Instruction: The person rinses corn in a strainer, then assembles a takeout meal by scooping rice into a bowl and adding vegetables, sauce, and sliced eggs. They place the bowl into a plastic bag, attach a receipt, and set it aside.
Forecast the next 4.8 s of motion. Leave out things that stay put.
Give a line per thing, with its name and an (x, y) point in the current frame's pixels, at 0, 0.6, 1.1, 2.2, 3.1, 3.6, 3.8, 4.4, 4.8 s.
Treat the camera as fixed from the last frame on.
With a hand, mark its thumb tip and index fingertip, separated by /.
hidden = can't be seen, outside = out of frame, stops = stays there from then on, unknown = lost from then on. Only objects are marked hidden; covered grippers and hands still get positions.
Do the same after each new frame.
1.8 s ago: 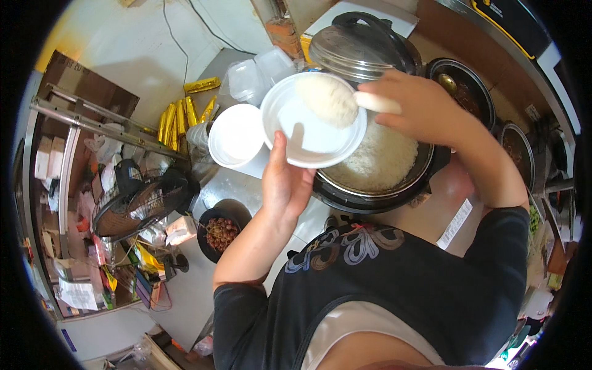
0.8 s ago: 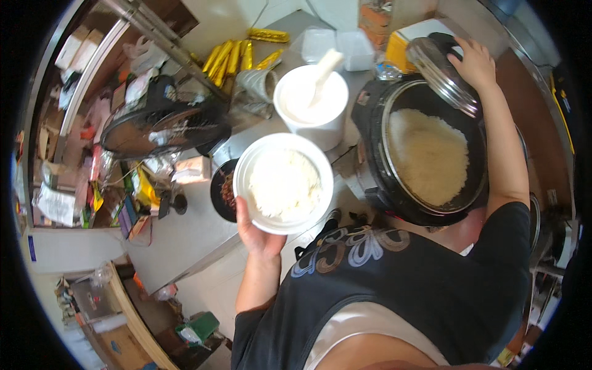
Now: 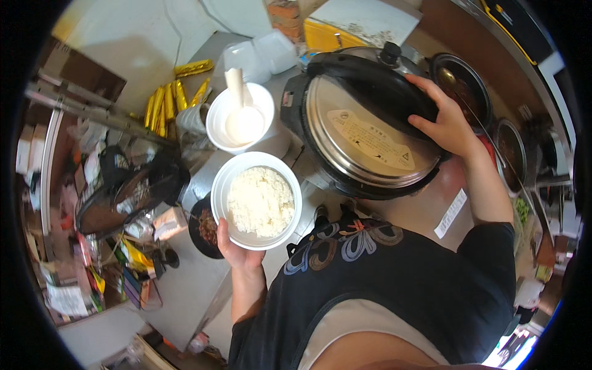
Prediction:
white takeout bowl: (256, 201) (349, 229) (463, 272) (493, 253) (504, 255) (500, 257) (497, 264) (504, 269) (508, 268)
pressure cooker lid: (372, 116) (339, 86) stops
long metal serving spoon: hidden (512, 285) (509, 260) (513, 280) (524, 263) (514, 266) (509, 279) stops
metal tongs: hidden (539, 259) (539, 259) (539, 259) (539, 259) (539, 259) (539, 259) (539, 258) (516, 299)
left hand: (220, 219)/(238, 194) (318, 265)/(325, 199) (463, 266)/(463, 257) (496, 244)/(491, 240) (504, 253)/(501, 243) (502, 251)/(499, 246) (502, 255)/(495, 251) (514, 265)/(506, 256) (517, 264)/(512, 257)
right hand: (415, 116)/(408, 74) (483, 239)/(487, 231) (492, 284)/(499, 266) (509, 293)/(507, 284) (512, 290)/(519, 279) (509, 278)/(512, 269) (525, 262)/(518, 253) (536, 268)/(537, 265) (513, 309)/(513, 309)

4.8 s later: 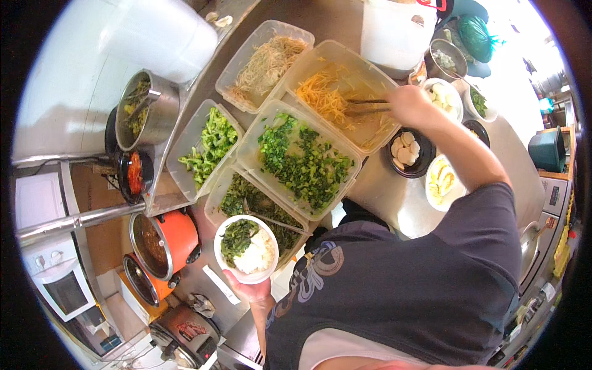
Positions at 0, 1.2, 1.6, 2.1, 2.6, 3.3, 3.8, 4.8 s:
white takeout bowl: (246, 248) (273, 217) (278, 162) (296, 120) (269, 151) (279, 153) (271, 180) (230, 308)
metal tongs: (370, 105) (325, 99) (332, 92) (329, 101) (353, 105) (329, 97) (306, 166) hidden
left hand: (223, 270)/(231, 246) (242, 240)/(253, 212) (246, 177)/(258, 157) (259, 131)/(279, 118) (241, 168)/(252, 147) (251, 170)/(265, 151) (243, 200)/(257, 176) (229, 326)/(228, 306)
right hand: (393, 109)/(396, 106) (339, 107)/(338, 104) (352, 95)/(353, 102) (375, 106)/(354, 85) (381, 108)/(370, 83) (368, 106)/(353, 92) (345, 172)/(321, 148) (171, 236)/(161, 221)

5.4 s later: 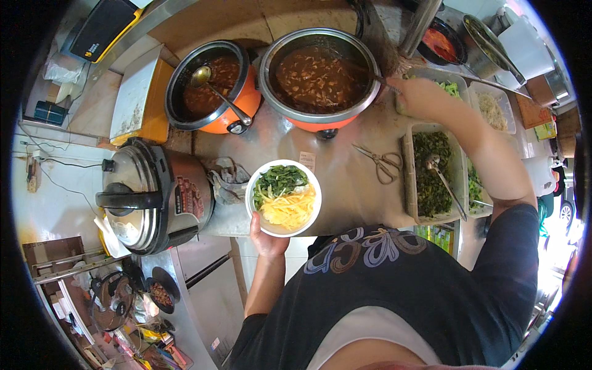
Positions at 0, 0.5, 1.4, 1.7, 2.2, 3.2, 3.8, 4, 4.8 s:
white takeout bowl: (284, 198) (288, 197) (294, 125) (289, 104) (292, 112) (315, 198) (434, 194) (471, 205) (481, 236)
metal tongs: hidden hidden hidden hidden hidden (497, 203) (503, 208) (506, 220) (506, 245)
long-handled sauce ladle: (365, 74) (357, 96) (356, 78) (358, 95) (355, 102) (337, 104) hidden hidden hidden
left hand: (254, 213)/(268, 192) (258, 213)/(272, 191) (261, 147)/(279, 128) (255, 124)/(275, 103) (256, 133)/(279, 112) (285, 208)/(301, 190) (431, 192)/(424, 182) (473, 198)/(466, 190) (485, 221)/(476, 223)
right hand: (404, 99)/(389, 80) (407, 114)/(390, 103) (418, 99)/(398, 86) (446, 148)/(424, 121) (438, 162)/(422, 133) (453, 171)/(451, 160) (483, 228)/(492, 212) (486, 234)/(493, 222) (496, 260)/(496, 255)

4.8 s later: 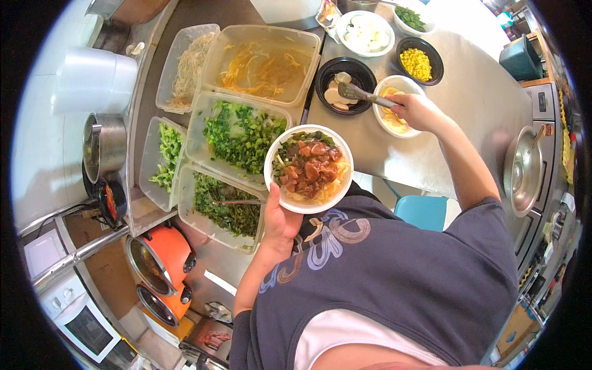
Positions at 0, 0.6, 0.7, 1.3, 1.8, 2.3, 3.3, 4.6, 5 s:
white takeout bowl: (309, 168) (314, 160) (316, 157) (333, 137) (333, 134) (333, 130) (317, 129) (241, 166) (230, 259)
metal tongs: (367, 96) (367, 93) (373, 90) (423, 124) (420, 124) (431, 117) (368, 44) (278, 79) (262, 132)
pale round meat slices: (339, 91) (343, 87) (344, 84) (337, 134) (338, 130) (338, 126) (321, 119) (228, 162) (218, 261)
fried egg: hidden hidden hidden (404, 106) (406, 102) (410, 97) (314, 151) (249, 183) (242, 272)
peeled boiled egg: hidden hidden hidden hidden hidden hidden (355, 36) (257, 151) (237, 245)
left hand: (272, 182)/(292, 167) (279, 170)/(297, 158) (281, 166)/(299, 154) (299, 142)/(317, 131) unknown
right hand: (394, 107)/(391, 100) (390, 105)/(386, 99) (400, 108)/(393, 99) (439, 152)/(443, 134) (434, 151)/(437, 137) (446, 143)/(445, 129) (384, 55)/(386, 58) (317, 92)/(302, 71) (214, 124)/(201, 110)

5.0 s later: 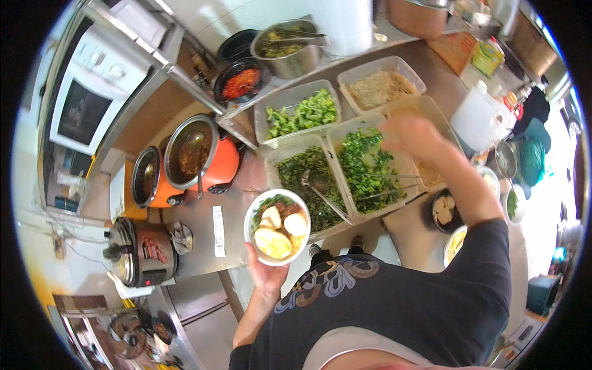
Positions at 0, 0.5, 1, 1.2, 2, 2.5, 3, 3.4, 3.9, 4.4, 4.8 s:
white takeout bowl: (278, 227) (236, 296) (212, 278) (206, 263) (206, 252) (203, 252) (209, 253) (199, 290) outside outside outside
paper receipt: (218, 231) (218, 231) (218, 231) (218, 231) (218, 231) (218, 231) (225, 227) (239, 233) (215, 336) (203, 369) outside
pale round meat slices: (270, 218) (217, 296) (196, 276) (190, 261) (187, 249) (188, 249) (189, 249) (174, 292) outside outside outside
fried egg: (273, 243) (237, 308) (210, 287) (201, 271) (202, 259) (196, 259) (202, 261) (192, 300) outside outside outside
peeled boiled egg: (295, 224) (233, 286) (211, 271) (205, 259) hidden hidden (197, 243) (179, 284) outside outside outside
clear plastic bowl lid: hidden hidden hidden (264, 216) (207, 251) (204, 251) (210, 252) (200, 289) outside outside outside
left hand: (246, 242)/(268, 225) (230, 319)/(236, 299) (203, 294)/(211, 280) (194, 273)/(205, 262) (206, 258)/(204, 254) (210, 258)/(200, 248) (207, 259)/(208, 258) (201, 299)/(208, 289) outside outside outside

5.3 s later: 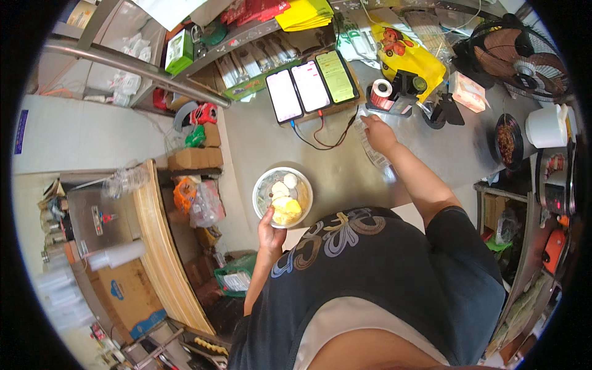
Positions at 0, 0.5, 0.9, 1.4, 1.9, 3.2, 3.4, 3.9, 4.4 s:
white takeout bowl: (282, 197) (286, 167) stops
pale round meat slices: (279, 191) (278, 164) (277, 165) (277, 165) (277, 165) (277, 165) (277, 165) (277, 165) hidden
fried egg: (286, 210) (279, 182) (277, 185) (277, 185) (277, 185) hidden hidden hidden hidden
peeled boiled egg: (290, 180) (290, 155) (289, 158) (289, 158) (289, 158) (289, 158) (289, 158) (289, 158) hidden
clear plastic bowl lid: (282, 196) (287, 166) stops
white plastic bag with green print: (171, 9) (171, 9) outside outside outside (252, 202) (260, 186) (275, 190) (264, 176)
left hand: (272, 208)/(275, 196) (276, 172)/(273, 166) (252, 175)/(240, 172) (259, 152)/(250, 137) (184, 134)/(207, 72) (291, 176)/(285, 172) (253, 191)/(258, 186) (259, 194)/(258, 179) (249, 187)/(241, 167)
right hand: (369, 130)/(362, 119) (279, 9)/outside outside outside (216, 45)/(210, 38) (287, 179)/(284, 174) (301, 128)/(297, 131) (307, 190)/(295, 178) (296, 184)/(287, 170)

